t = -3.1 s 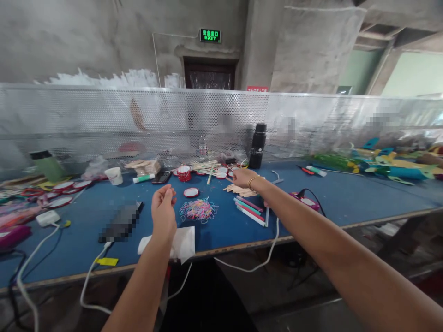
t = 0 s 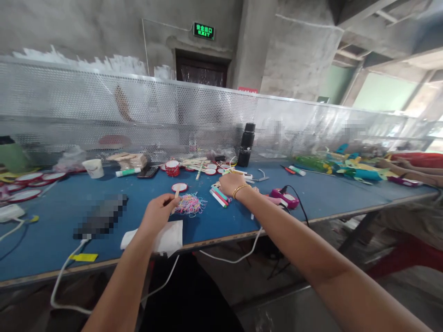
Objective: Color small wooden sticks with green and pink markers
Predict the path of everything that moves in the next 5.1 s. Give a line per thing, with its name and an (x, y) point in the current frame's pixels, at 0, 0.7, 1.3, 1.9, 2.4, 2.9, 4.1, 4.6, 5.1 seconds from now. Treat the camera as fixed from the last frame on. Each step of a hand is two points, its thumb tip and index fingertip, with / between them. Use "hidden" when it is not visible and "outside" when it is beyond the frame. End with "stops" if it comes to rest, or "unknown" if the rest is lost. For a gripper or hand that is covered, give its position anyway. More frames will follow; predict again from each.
small wooden craft stick: (176, 195) (173, 190) (173, 195) (175, 197) (174, 196) hidden (182, 193) (173, 191) (184, 205)
white marker with green end: (219, 198) (211, 192) (200, 206) (197, 212) (196, 210) (203, 196) (211, 190) (216, 190) (205, 212)
left hand: (181, 197)/(179, 204) (177, 195)/(177, 203) (182, 196)/(175, 207) (182, 198)/(178, 208) (180, 197)/(174, 208) (189, 203)/(181, 214) (178, 193)/(184, 196) (181, 194)/(182, 196) (193, 210)/(186, 219)
right hand: (221, 187)/(222, 186) (216, 198)/(212, 191) (199, 205)/(197, 205) (197, 200)/(187, 207) (198, 197)/(188, 207) (201, 182)/(198, 198) (208, 197)/(201, 190) (210, 183)/(203, 181) (201, 207)/(199, 207)

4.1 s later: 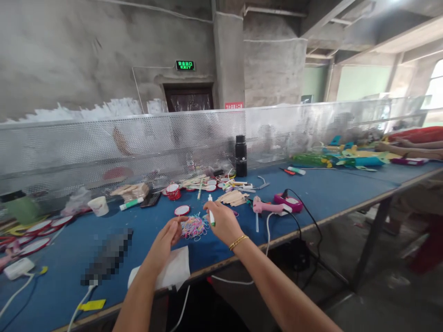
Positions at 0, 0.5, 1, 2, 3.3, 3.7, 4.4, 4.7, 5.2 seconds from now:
small wooden craft stick: (183, 219) (174, 219) (186, 231) (190, 236) stops
white marker with green end: (211, 210) (214, 210) (207, 235) stops
left hand: (179, 220)/(186, 221) (181, 221)/(184, 222) (195, 235)/(191, 245) (199, 239)/(190, 248) stops
right hand: (210, 218)/(201, 212) (207, 205)/(201, 204) (202, 231)/(200, 231) (199, 233)/(200, 237) stops

